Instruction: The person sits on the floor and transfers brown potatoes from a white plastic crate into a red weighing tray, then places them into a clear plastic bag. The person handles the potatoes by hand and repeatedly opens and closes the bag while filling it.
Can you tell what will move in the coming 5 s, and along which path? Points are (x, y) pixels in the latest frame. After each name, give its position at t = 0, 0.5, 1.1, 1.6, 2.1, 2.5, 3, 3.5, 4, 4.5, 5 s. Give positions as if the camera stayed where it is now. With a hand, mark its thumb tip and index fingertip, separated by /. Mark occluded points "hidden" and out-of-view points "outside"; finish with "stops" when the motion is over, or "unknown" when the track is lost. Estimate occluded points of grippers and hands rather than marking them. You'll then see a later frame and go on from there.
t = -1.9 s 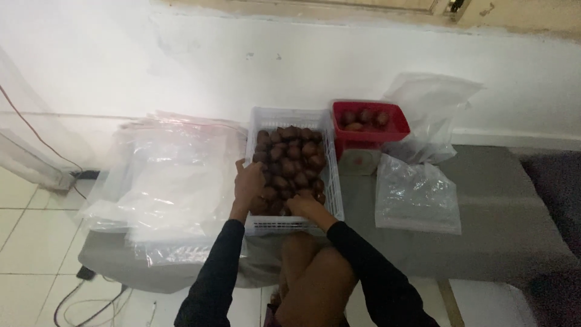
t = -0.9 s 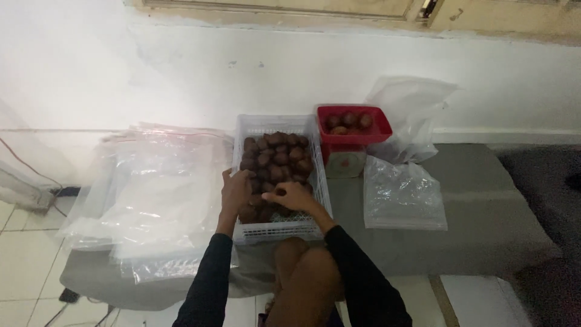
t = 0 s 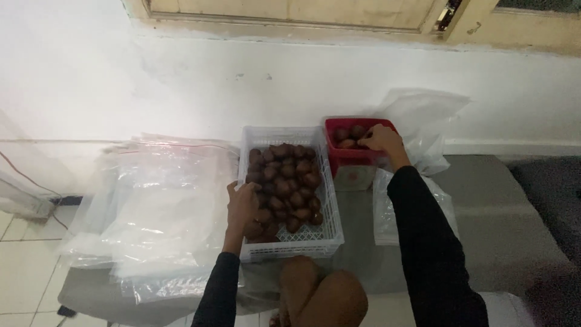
handful of brown potatoes: hidden hidden hidden hidden hidden hidden (286, 226) (287, 210) (384, 125) (384, 141) (381, 140)
right hand: (357, 144)/(367, 136) (339, 140)/(346, 138) (283, 240)/(285, 234) (297, 219)/(300, 225) (290, 228)/(297, 224) (295, 236)/(289, 217) (282, 239)/(286, 229) (285, 210)/(281, 200) (373, 130)/(384, 116) (378, 138)/(391, 138) (379, 134)/(393, 139)

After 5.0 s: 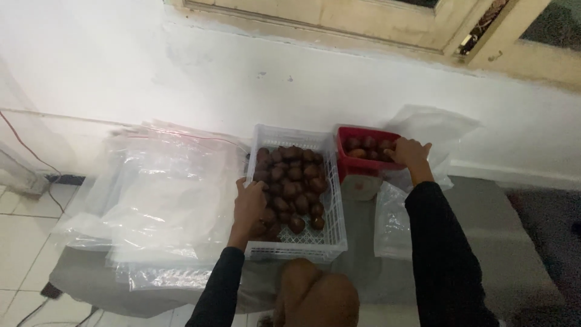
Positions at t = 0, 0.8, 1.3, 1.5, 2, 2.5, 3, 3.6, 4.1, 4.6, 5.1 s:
clear plastic zip bag: (174, 195) (174, 195) (174, 195) (174, 195) (177, 199) (189, 191) (248, 187) (303, 217) (307, 172) (294, 163) (300, 166)
left hand: (260, 197)/(264, 191) (257, 197)/(260, 192) (230, 176)/(225, 158) (204, 193)/(186, 176) (188, 204)/(186, 200) (170, 168)/(171, 167) (216, 153)/(225, 151) (231, 196)/(237, 194) (247, 142)/(250, 117) (278, 213)/(272, 195) (288, 219)/(283, 200)
right hand: (388, 149)/(401, 155) (306, 211)/(312, 211) (307, 208)/(313, 207) (305, 207)/(312, 203) (307, 207)/(313, 206) (308, 209)/(315, 210) (308, 201)/(320, 179) (358, 218)/(357, 208) (339, 210)/(338, 214) (309, 206)/(309, 200) (318, 202)/(322, 200)

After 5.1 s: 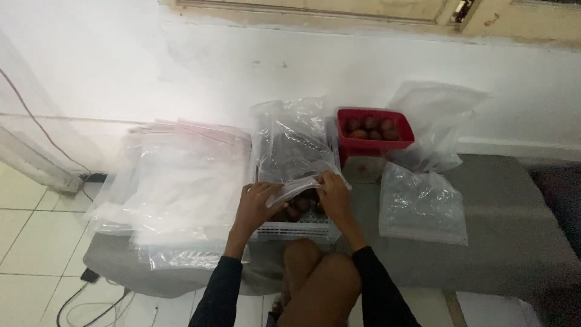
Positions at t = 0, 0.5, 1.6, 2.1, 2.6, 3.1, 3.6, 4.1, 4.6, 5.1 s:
clear plastic zip bag: (295, 150) (298, 152) (301, 155) (299, 158) (295, 158) (292, 158) (293, 159) (296, 163) (295, 168) (296, 180)
left hand: (287, 203)/(282, 185) (277, 198)/(281, 181) (262, 186)/(264, 176) (267, 188)/(266, 182) (262, 187)/(261, 185) (244, 183)/(247, 181) (247, 184)/(247, 180) (251, 192)/(249, 187) (252, 187)/(253, 182) (253, 189)/(259, 189)
right hand: (319, 186)/(322, 183) (322, 185)/(320, 177) (308, 194)/(311, 179) (297, 195)/(302, 184) (308, 187)/(311, 182) (333, 179)/(336, 176) (330, 187)/(338, 177) (343, 189)/(345, 186) (345, 188)/(346, 183) (351, 196)/(347, 197)

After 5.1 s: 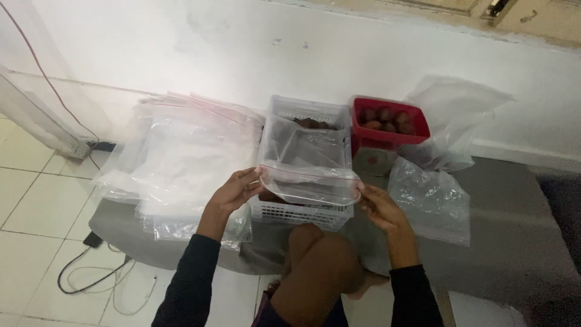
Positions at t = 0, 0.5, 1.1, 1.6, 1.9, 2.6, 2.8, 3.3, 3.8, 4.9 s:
clear plastic zip bag: (307, 163) (310, 176) (309, 185) (310, 193) (310, 187) (308, 176) (310, 175) (309, 174) (309, 170) (309, 191)
left hand: (261, 169)/(266, 170) (254, 176)/(265, 177) (265, 197)/(268, 211) (270, 215)/(277, 207) (271, 208)/(269, 183) (273, 213)/(262, 179) (279, 210)/(271, 185) (263, 204)/(254, 197) (261, 201)/(260, 196) (254, 190)/(266, 195)
right hand: (359, 185)/(354, 185) (365, 192)/(362, 204) (354, 200)/(353, 208) (358, 220)/(347, 208) (363, 221)/(355, 192) (359, 195)/(358, 180) (355, 199)/(358, 182) (359, 205)/(366, 200) (356, 201)/(358, 190) (364, 209)/(364, 215)

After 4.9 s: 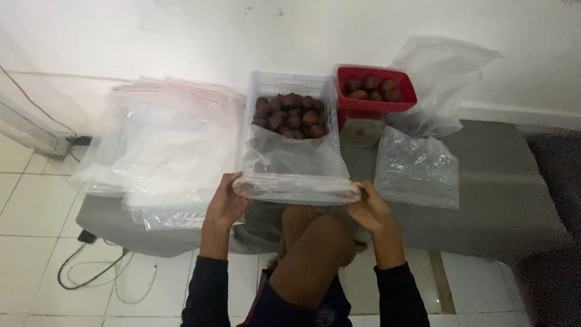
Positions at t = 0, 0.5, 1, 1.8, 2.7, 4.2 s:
clear plastic zip bag: (296, 168) (292, 185) (287, 181) (291, 154) (297, 159) (291, 183)
left hand: (239, 171)/(252, 175) (247, 195)/(239, 192) (239, 189)/(239, 167) (246, 185)/(241, 173) (251, 163)/(257, 158) (247, 190)/(257, 177)
right hand: (353, 181)/(352, 188) (344, 194)/(349, 198) (345, 188)/(342, 165) (342, 183)/(352, 160) (346, 164)/(344, 160) (345, 200)/(341, 178)

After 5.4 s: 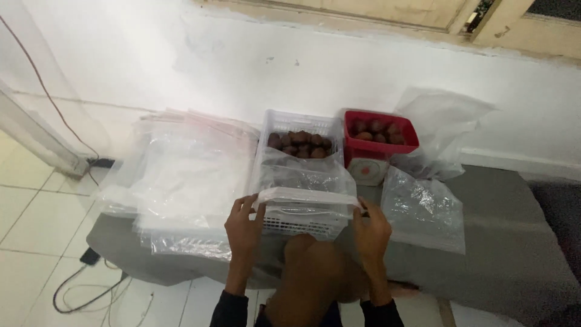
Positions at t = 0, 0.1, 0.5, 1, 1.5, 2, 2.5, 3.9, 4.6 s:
clear plastic zip bag: (306, 186) (305, 186) (305, 185) (302, 211) (299, 226) (302, 198) (307, 214) (304, 194) (311, 198)
left hand: (262, 204)/(257, 196) (261, 204)/(257, 195) (262, 203)/(259, 195) (254, 204)/(261, 201) (244, 218)/(250, 223) (254, 204)/(236, 221) (265, 218)/(274, 207) (250, 210)/(249, 193) (267, 222)/(256, 214)
right hand: (358, 207)/(360, 199) (357, 206)/(358, 196) (351, 207)/(355, 197) (354, 213)/(347, 207) (357, 222)/(341, 226) (358, 214)/(352, 225) (355, 229)/(344, 210) (348, 218)/(356, 195) (358, 210)/(362, 202)

